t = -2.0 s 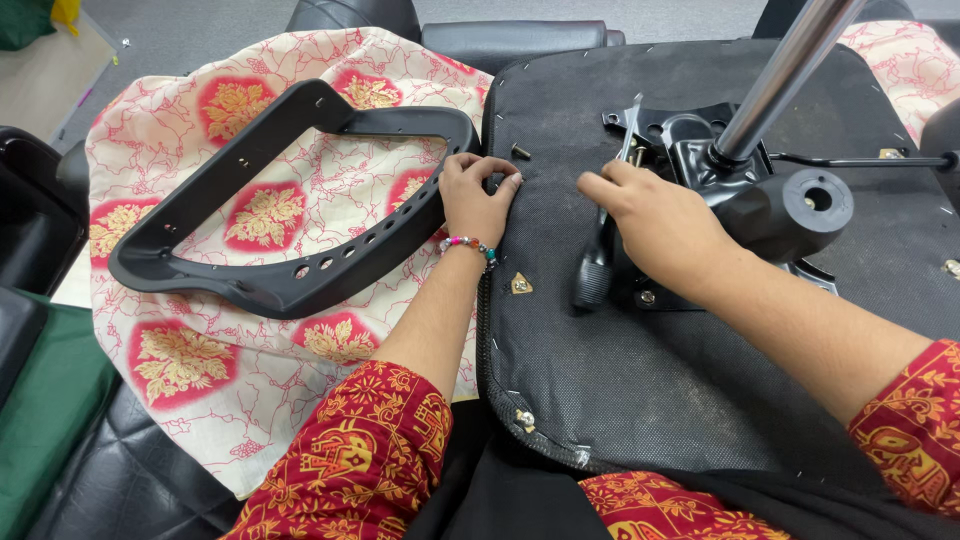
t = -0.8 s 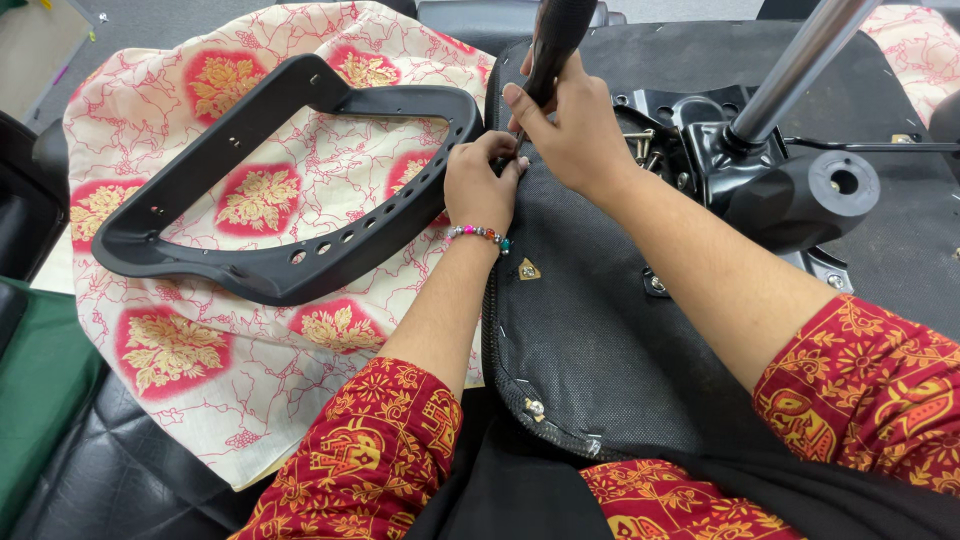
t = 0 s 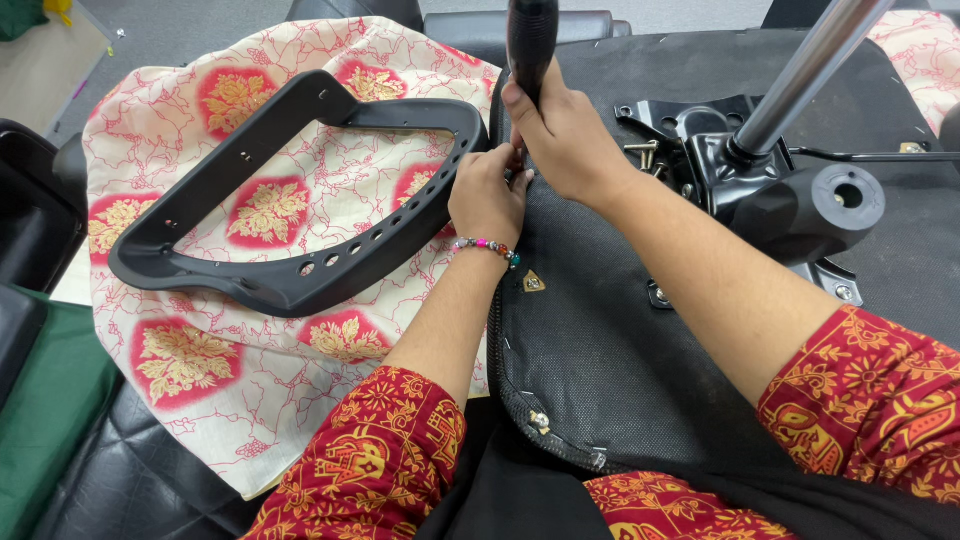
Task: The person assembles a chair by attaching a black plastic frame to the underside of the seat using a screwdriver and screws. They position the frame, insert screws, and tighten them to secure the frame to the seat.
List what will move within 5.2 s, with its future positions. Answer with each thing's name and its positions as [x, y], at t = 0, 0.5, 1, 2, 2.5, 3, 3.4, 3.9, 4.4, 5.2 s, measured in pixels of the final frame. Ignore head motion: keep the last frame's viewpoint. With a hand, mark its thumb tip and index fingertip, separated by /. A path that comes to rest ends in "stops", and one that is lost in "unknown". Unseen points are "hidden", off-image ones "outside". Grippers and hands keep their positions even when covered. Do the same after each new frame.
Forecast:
black-handled screwdriver: [530, 75] [516, 77] [529, 67] [654, 102] [896, 313] outside outside outside outside outside
left hand: [530, 175]/[516, 163] [526, 165]/[523, 151] [533, 160]/[523, 155] [532, 169]/[507, 161] [486, 159]/[479, 163] [511, 175]/[490, 182] [499, 176]/[479, 184] [597, 172]/[569, 181] [871, 207]/[852, 190] outside/[887, 285]
right hand: [509, 91]/[515, 72] [485, 106]/[508, 100] [511, 105]/[502, 93] [545, 121]/[572, 119] [662, 302]/[687, 267] [811, 352]/[810, 316] [915, 272]/[901, 275] outside [880, 313]/[877, 288] [905, 294]/[908, 264]

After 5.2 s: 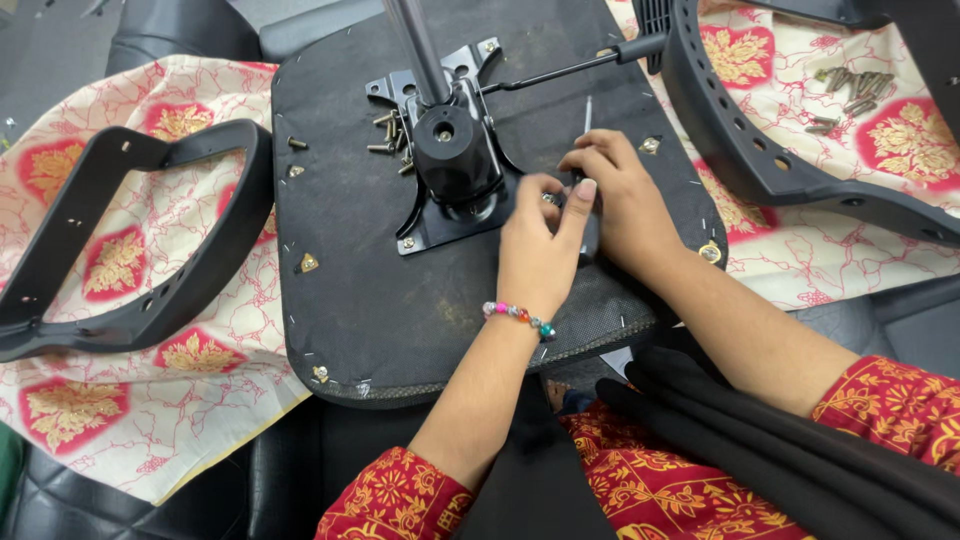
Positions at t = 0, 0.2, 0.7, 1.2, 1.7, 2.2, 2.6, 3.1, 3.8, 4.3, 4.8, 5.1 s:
black-handled screwdriver: [583, 187] [604, 183] [609, 170] [617, 155] [624, 155] [628, 153] [598, 195] stops
black plastic armrest frame: [818, 105] [818, 105] [852, 112] [846, 115] [850, 121] [877, 101] [794, 122] [658, 127] [601, 147] [544, 179] [535, 189] [535, 184]
left hand: [594, 182]/[559, 187] [630, 202]/[577, 189] [612, 211]/[574, 176] [626, 217]/[586, 170] [642, 204]/[590, 154] [648, 184]/[597, 150] [572, 127]/[525, 99] [418, 136]/[359, 117] [320, 173]/[320, 155] [346, 259]/[328, 232] [346, 272]/[327, 245] [347, 273]/[329, 248]
right hand: [583, 192]/[568, 165] [589, 198]/[578, 164] [718, 157]/[760, 118] [695, 136]/[742, 120] [711, 144]/[756, 117] [723, 153]/[770, 104] [642, 238]/[673, 165] [561, 294]/[562, 217] [551, 324]/[525, 260] [550, 342]/[504, 287] [542, 353]/[505, 288] [524, 250]/[514, 231]

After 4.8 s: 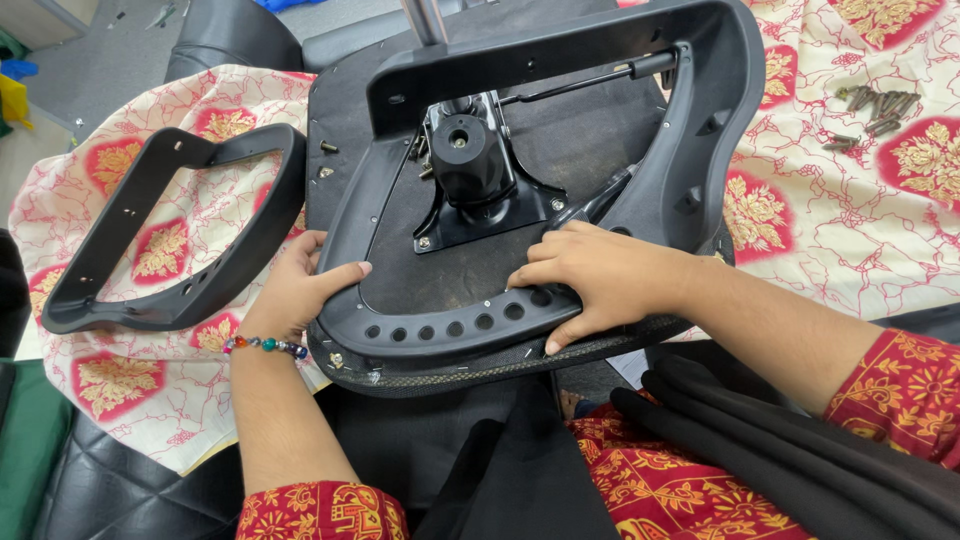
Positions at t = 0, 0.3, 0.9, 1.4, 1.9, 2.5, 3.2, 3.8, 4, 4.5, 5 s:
black-handled screwdriver: [607, 193] [607, 193] [607, 178] [549, 115] [547, 96] [621, 60] [700, 5] [645, 47] [645, 60] outside outside
black plastic armrest frame: [547, 187] [548, 184] [564, 186] [554, 187] [546, 192] [558, 176] [529, 213] [485, 240] [477, 242] stops
left hand: [363, 268]/[346, 243] [365, 269]/[348, 245] [419, 241]/[372, 178] [458, 186]/[426, 119] [471, 175]/[437, 125] [583, 156]/[564, 110] [670, 197]/[650, 206] [619, 239]/[589, 257] [603, 248]/[571, 264] [643, 157]/[642, 165] [665, 158]/[645, 154]
right hand: [552, 348]/[516, 284] [535, 246]/[526, 228] [593, 210]/[568, 178] [524, 142]/[541, 85] [533, 110]/[559, 68] [586, 99]/[589, 104] [661, 23]/[653, 40] [597, 74]/[592, 94] [597, 80]/[592, 94] [696, 3]/[672, 22] [718, 7]/[694, 24]

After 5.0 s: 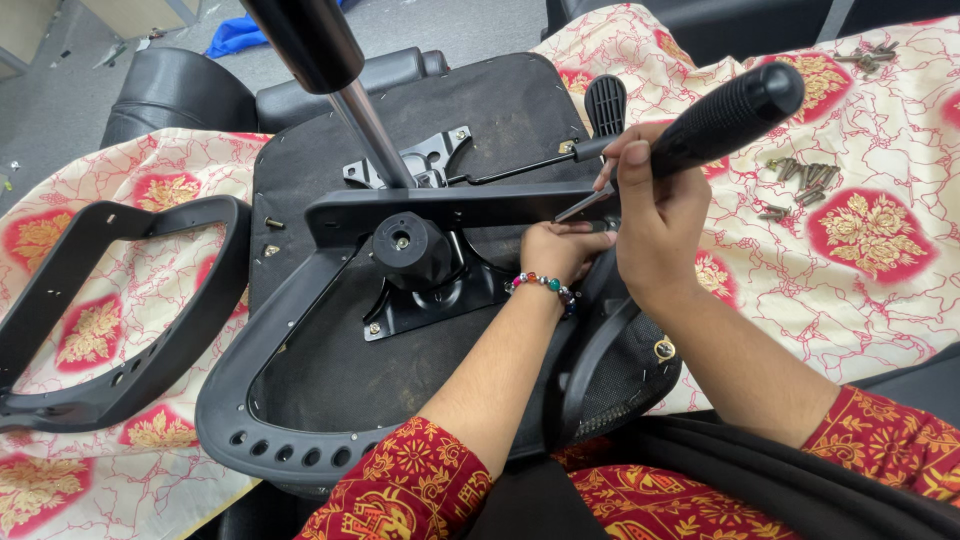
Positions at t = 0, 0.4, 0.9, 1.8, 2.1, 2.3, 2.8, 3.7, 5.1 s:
black-handled screwdriver: [678, 145] [660, 134] [614, 120] [631, 138] [628, 137] [625, 135] [613, 111] [637, 112] [619, 109]
black plastic armrest frame: [435, 322] [410, 319] [409, 325] [386, 348] [382, 344] [382, 343] [376, 342] [383, 337] [385, 327]
left hand: [610, 239]/[592, 233] [566, 196]/[561, 202] [567, 201]/[566, 198] [563, 194]/[550, 210] [564, 201]/[528, 212] [563, 199]/[544, 206] [557, 197]/[548, 203] [554, 207]/[549, 210] [568, 207]/[556, 199]
right hand: [632, 149]/[616, 151] [618, 130]/[601, 140] [571, 131]/[593, 101] [588, 149]/[627, 121] [579, 148]/[621, 122] [578, 145]/[607, 128] [582, 124]/[580, 113] [611, 119]/[618, 106] [592, 128]/[597, 112]

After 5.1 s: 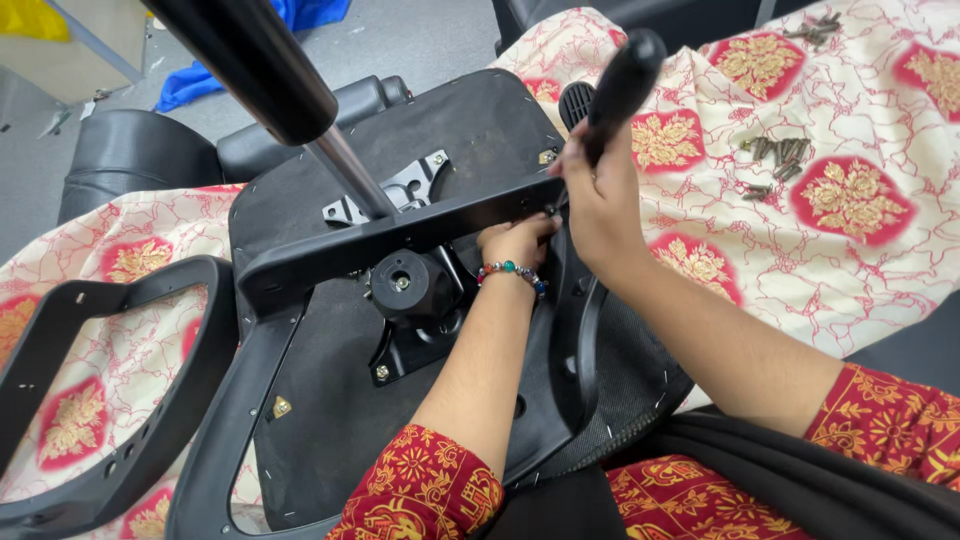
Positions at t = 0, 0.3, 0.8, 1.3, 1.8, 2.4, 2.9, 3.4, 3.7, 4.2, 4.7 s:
black-handled screwdriver: [603, 123] [606, 123] [630, 130] [593, 130] [600, 119] [592, 133] [571, 135] [629, 131] [621, 133] stops
right hand: [578, 144]/[581, 128] [573, 134]/[576, 136] [594, 140]/[603, 122] [565, 152]/[570, 138] [573, 146]/[576, 123] [546, 161]/[559, 145] [549, 165]/[564, 125] [594, 146]/[596, 135] [587, 152]/[597, 125] [573, 150]/[594, 117] [579, 151]/[617, 110]

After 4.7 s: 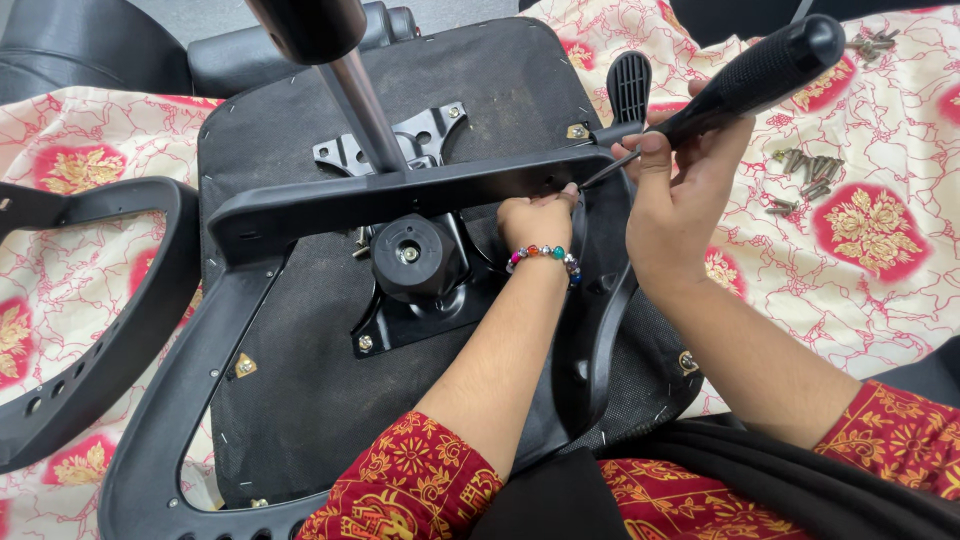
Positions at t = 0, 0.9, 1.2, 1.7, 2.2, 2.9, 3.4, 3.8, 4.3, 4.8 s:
black-handled screwdriver: [698, 114] [709, 110] [702, 114] [694, 114] [682, 113] [672, 109] [685, 111] [674, 112] [706, 115] [684, 108]
right hand: [647, 132]/[701, 93] [646, 124]/[690, 92] [650, 124]/[678, 90] [633, 130]/[673, 91] [635, 132]/[673, 92] [630, 131]/[669, 76] [643, 122]/[668, 102] [637, 133]/[682, 77] [661, 128]/[717, 79] [640, 128]/[680, 98]

